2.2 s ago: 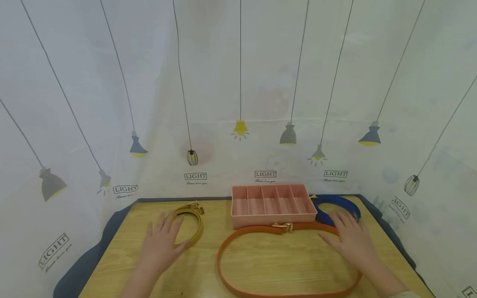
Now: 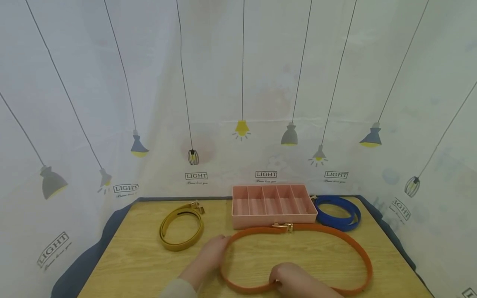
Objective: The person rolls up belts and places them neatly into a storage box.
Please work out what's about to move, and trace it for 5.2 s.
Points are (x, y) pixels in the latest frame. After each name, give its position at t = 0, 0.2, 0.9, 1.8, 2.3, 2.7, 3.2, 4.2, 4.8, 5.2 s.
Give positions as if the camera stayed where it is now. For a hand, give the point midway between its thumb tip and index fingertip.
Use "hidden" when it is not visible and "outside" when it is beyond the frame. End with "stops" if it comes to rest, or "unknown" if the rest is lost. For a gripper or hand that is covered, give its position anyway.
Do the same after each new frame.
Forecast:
orange belt: (296, 260) (297, 257) (297, 255) (298, 252) (297, 247) (299, 253) (300, 247) stops
right hand: (272, 280) (273, 274) (270, 272) (262, 268) (254, 272) (250, 266) (247, 261) (244, 252) (241, 254) (241, 255)

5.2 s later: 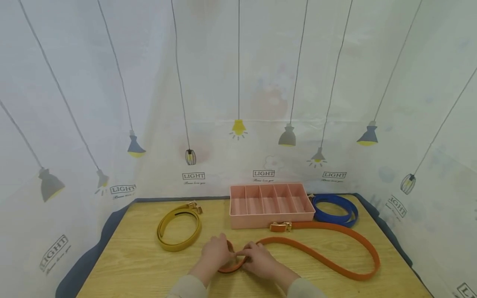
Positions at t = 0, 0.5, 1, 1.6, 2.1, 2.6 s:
left hand: (231, 244) (230, 246) (235, 251) (237, 252) (240, 255) (233, 255)

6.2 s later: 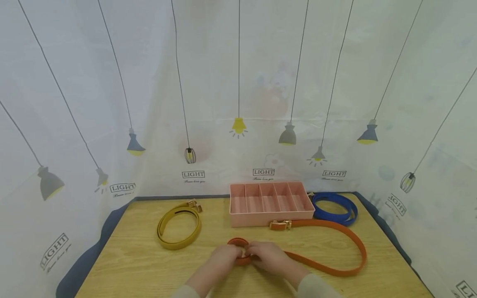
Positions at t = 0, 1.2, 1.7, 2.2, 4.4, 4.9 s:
orange belt: (297, 255) (293, 253) (290, 252) (289, 250) stops

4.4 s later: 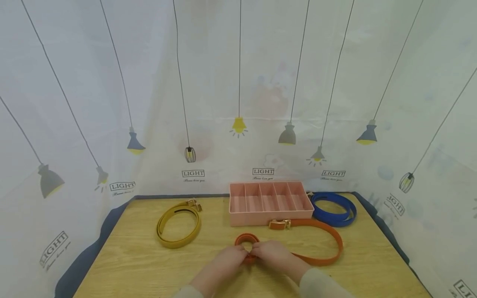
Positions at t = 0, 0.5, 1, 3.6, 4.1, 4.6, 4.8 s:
orange belt: (287, 246) (287, 246) (285, 246) (278, 244) (276, 246) (273, 247) (271, 246)

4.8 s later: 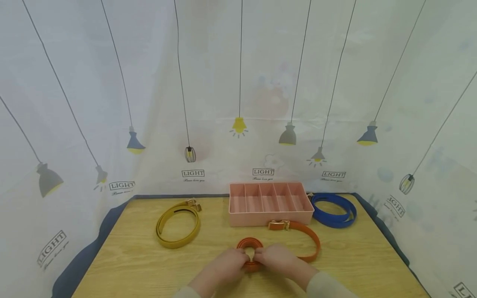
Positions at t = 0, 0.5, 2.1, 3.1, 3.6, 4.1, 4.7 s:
orange belt: (271, 247) (269, 246) (263, 248) (260, 246) (257, 250) stops

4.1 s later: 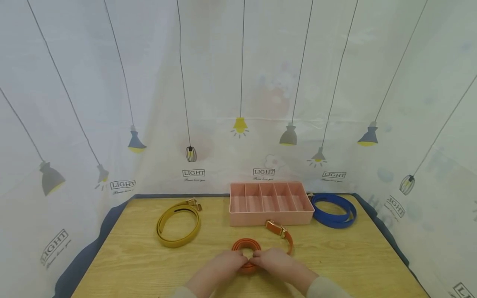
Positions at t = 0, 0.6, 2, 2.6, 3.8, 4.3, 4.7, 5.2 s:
right hand: (255, 258) (257, 259) (261, 262) (259, 260) (257, 254) (258, 255) (256, 251) (259, 232)

